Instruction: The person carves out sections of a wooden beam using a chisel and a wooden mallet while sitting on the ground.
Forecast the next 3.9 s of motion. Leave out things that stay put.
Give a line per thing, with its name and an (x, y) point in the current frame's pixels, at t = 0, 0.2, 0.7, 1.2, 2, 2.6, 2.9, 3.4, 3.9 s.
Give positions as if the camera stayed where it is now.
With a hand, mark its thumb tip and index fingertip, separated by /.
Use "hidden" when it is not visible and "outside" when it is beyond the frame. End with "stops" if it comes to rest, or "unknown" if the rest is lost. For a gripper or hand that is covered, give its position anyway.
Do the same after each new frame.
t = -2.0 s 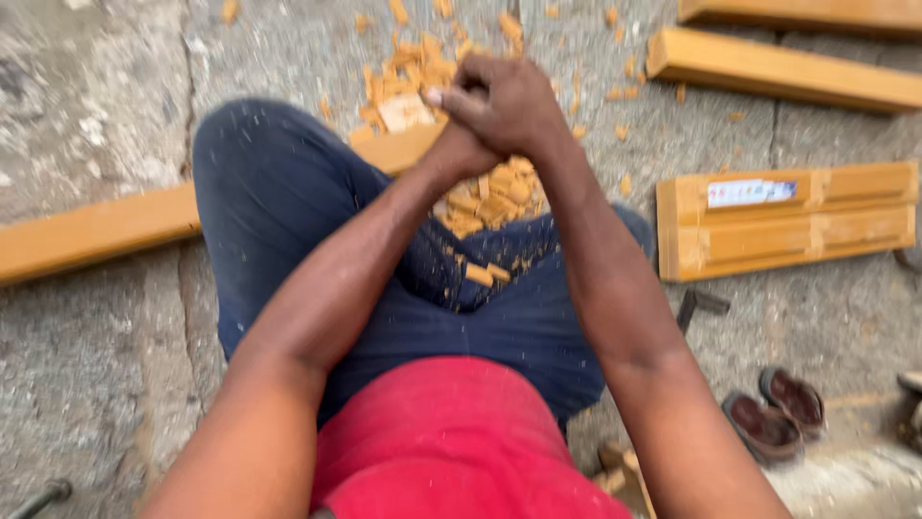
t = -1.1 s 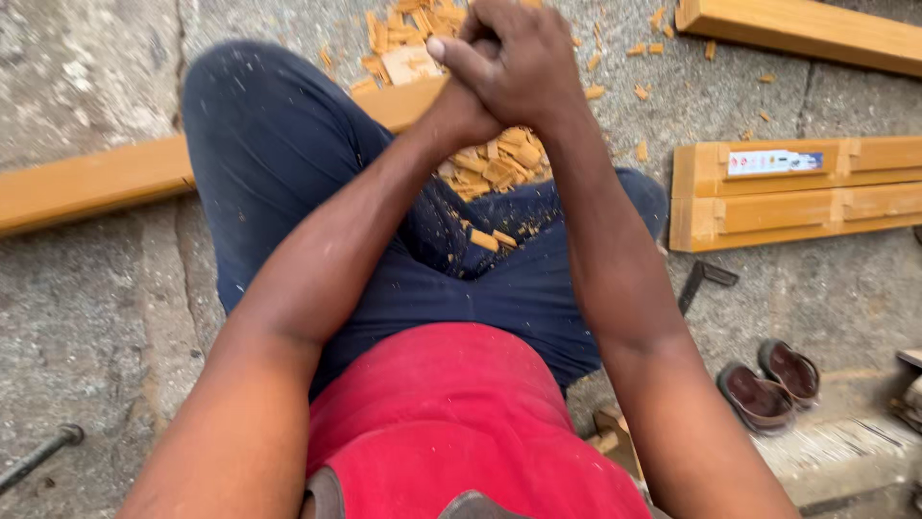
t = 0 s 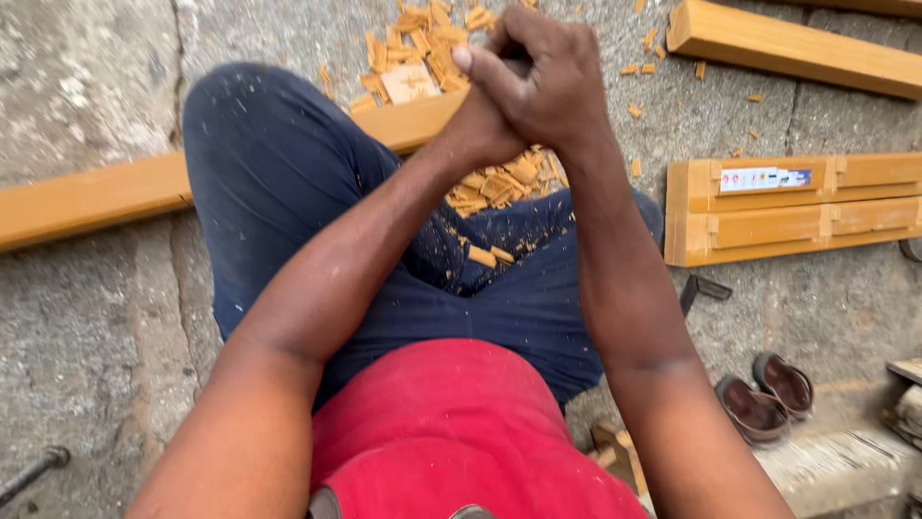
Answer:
left hand: (553, 109)/(556, 61) (549, 107)/(548, 51) (522, 115)/(543, 85) (516, 122)/(532, 92) (519, 125)/(529, 89) (524, 119)/(532, 90) (535, 119)/(543, 84) (524, 124)/(537, 87) (523, 126)/(525, 102)
right hand: (462, 56)/(494, 52) (465, 62)/(491, 54) (488, 39)/(514, 9) (492, 35)/(526, 2) (439, 61)/(475, 28) (416, 57)/(451, 24) (441, 53)/(475, 46) (433, 50)/(471, 35) (490, 11)/outside

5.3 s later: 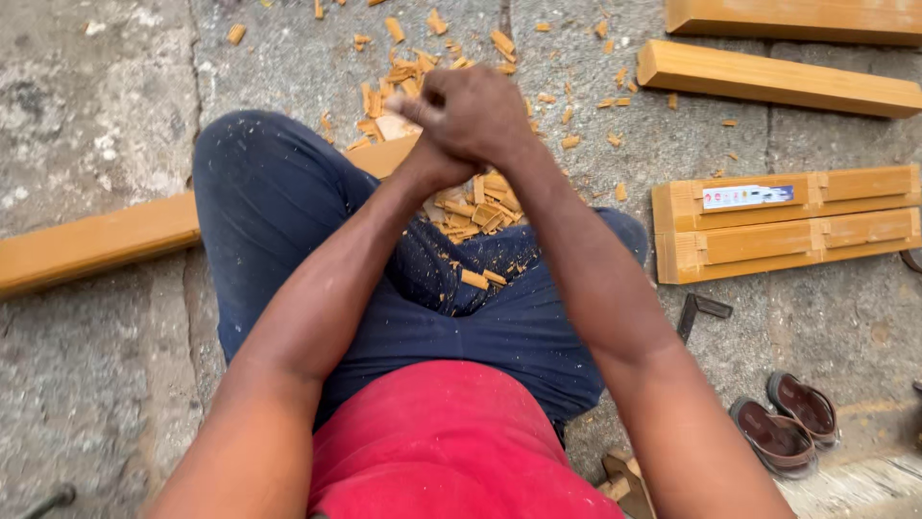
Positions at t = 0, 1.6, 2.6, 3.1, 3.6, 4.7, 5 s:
wooden-handled chisel: hidden (485, 137) (505, 127) hidden hidden (575, 242) (591, 246)
long rebated wooden beam: (170, 223) (170, 223) (170, 223) (170, 223) (170, 223) (170, 223) (132, 234)
left hand: (497, 152)/(501, 111) (489, 158)/(497, 136) (504, 154)/(504, 141) (502, 160)/(510, 138) (502, 160)/(513, 134) (148, 109)/(141, 101) (252, 203)/(245, 160)

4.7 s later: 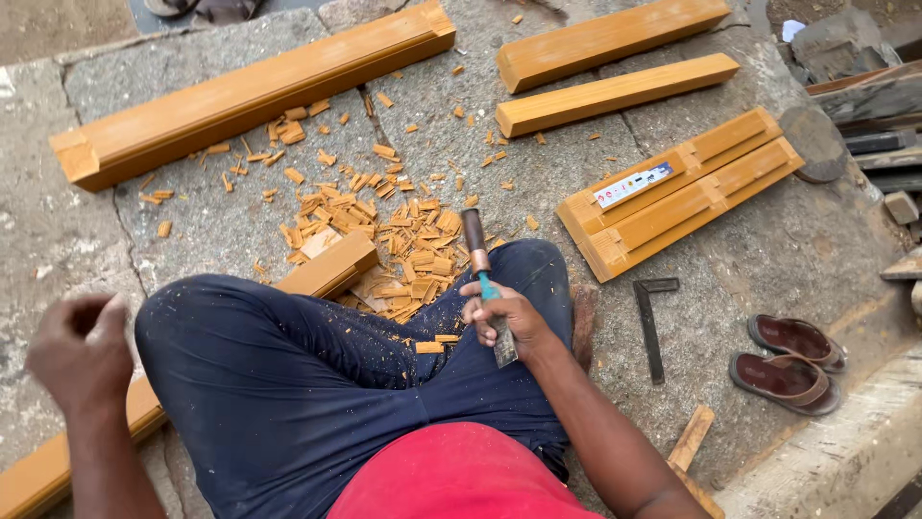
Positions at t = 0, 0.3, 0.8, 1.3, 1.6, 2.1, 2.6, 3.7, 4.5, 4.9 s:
wooden-handled chisel: (486, 283) (504, 281) (509, 277) (511, 287) (509, 286) (488, 274) (416, 232) (370, 235) (387, 225) (390, 231)
wooden club mallet: hidden hidden hidden hidden hidden hidden hidden hidden (445, 223) (556, 201)
long rebated wooden beam: (140, 404) (118, 416) (120, 418) (158, 414) (155, 460) (178, 411) stops
left hand: (116, 307)/(109, 304) (223, 361)/(211, 327) (220, 307)/(225, 290) (225, 368)/(209, 356) (226, 398)/(210, 376) (243, 245)/(237, 238) (412, 224)/(410, 204) (406, 236)/(385, 237) (412, 236)/(395, 234) (418, 235)/(396, 242)
right hand: (481, 314)/(467, 292) (493, 304)/(483, 283) (496, 295)/(487, 279) (506, 302)/(492, 289) (502, 303)/(490, 287) (458, 319)/(458, 304) (401, 289)/(408, 279) (599, 394)/(599, 398) (504, 293)/(493, 254) (547, 284)/(536, 235)

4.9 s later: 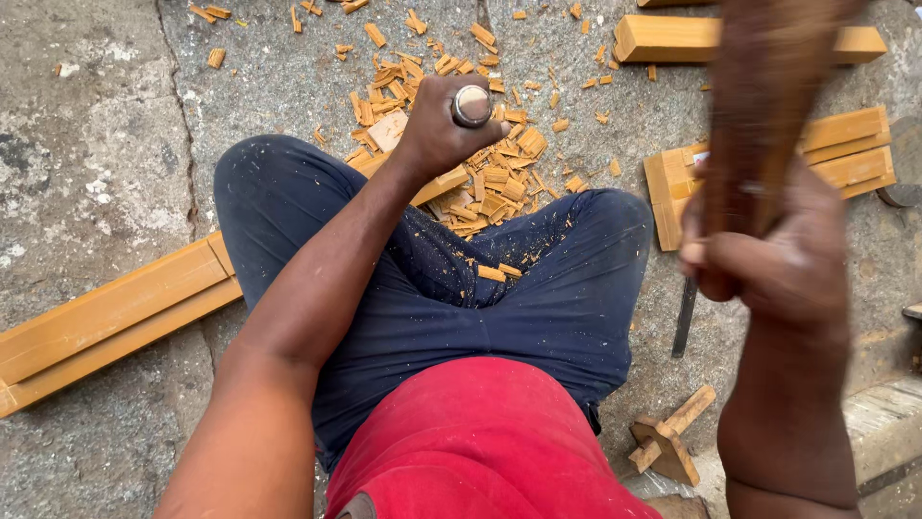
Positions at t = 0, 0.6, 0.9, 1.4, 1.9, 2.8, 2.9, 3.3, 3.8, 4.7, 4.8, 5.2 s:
wooden-handled chisel: (471, 107) (459, 99) (457, 99) (445, 112) (462, 103) (458, 88) (464, 93) (468, 92) (452, 84) (447, 83) (457, 92) (476, 108)
wooden club mallet: (756, 130) (879, 263) (540, 109) (521, 121) (616, 227) (606, 223) (606, 221) (605, 221) (835, 303) (828, 239) (806, 258) (803, 300)
left hand: (506, 121)/(475, 123) (499, 118)/(465, 119) (493, 121)/(473, 118) (483, 110)/(473, 105) (504, 117)/(465, 121) (505, 99)/(464, 105) (510, 107)/(471, 111) (511, 108)/(477, 110) (496, 94)/(460, 99) (489, 103)/(463, 106) (498, 105)/(467, 108) (511, 124)/(482, 122)
right hand: (690, 234)/(702, 169) (678, 254)/(695, 201) (591, 234)/(580, 181) (578, 240)/(576, 195) (607, 305)/(605, 284) (610, 300)/(604, 279) (610, 299)/(604, 279) (608, 300)/(604, 279) (772, 293)/(792, 239) (809, 249)/(805, 197) (802, 249)/(798, 204) (817, 266)/(810, 243)

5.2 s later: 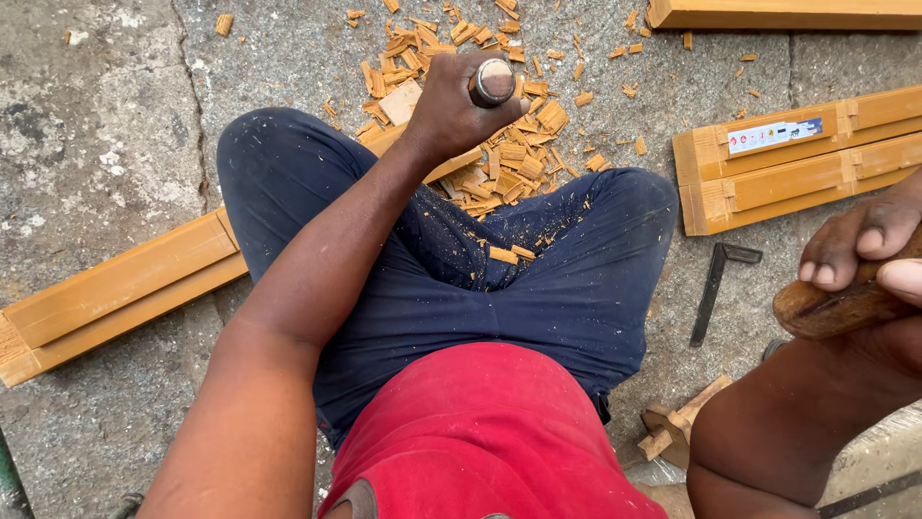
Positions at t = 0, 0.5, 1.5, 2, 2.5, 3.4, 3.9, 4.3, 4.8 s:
wooden-handled chisel: (491, 84) (489, 67) (494, 61) (473, 82) (467, 86) (457, 88) (451, 90) (442, 89) (469, 75)
wooden club mallet: (843, 304) (863, 312) (721, 185) (636, 109) (868, 274) (497, 109) (643, 92) (600, 162) (625, 197)
left hand: (529, 102)/(498, 99) (527, 85)/(498, 82) (531, 78)/(506, 74) (505, 92)/(478, 95) (509, 100)/(465, 100) (496, 95)/(468, 99) (488, 103)/(460, 100) (467, 42)/(457, 54) (508, 91)/(476, 96)
right hand: (862, 268)/(856, 242) (914, 271)/(899, 264) unknown

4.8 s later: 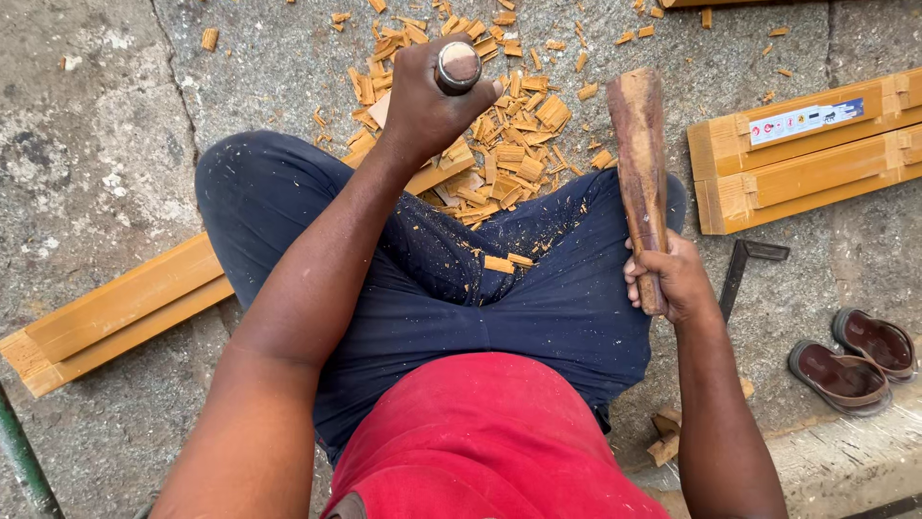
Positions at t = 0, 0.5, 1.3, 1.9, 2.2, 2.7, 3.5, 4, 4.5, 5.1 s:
wooden-handled chisel: (457, 71) (439, 91) (482, 97) (509, 101) (491, 136) (498, 141) (498, 138) (487, 143) (492, 162) (502, 197)
wooden club mallet: (643, 185) (704, 115) (456, 114) (626, 175) (635, 189) (749, 202) (609, 169) (618, 176) (622, 192) (657, 191)
left hand: (500, 85)/(466, 93) (483, 99)/(446, 105) (458, 109)/(450, 95) (561, 85)/(543, 71) (565, 100)/(539, 104) (562, 124)/(535, 118) (561, 123)/(545, 100) (543, 135)/(531, 102) unknown
right hand: (636, 264)/(631, 244) (646, 244)/(646, 195) (551, 239)/(553, 189) (609, 258)/(604, 241) (620, 258)/(611, 239) (720, 231)/(716, 201) (622, 230)/(614, 209) (623, 241)/(608, 226) (622, 260)/(606, 245) (670, 251)/(647, 244)

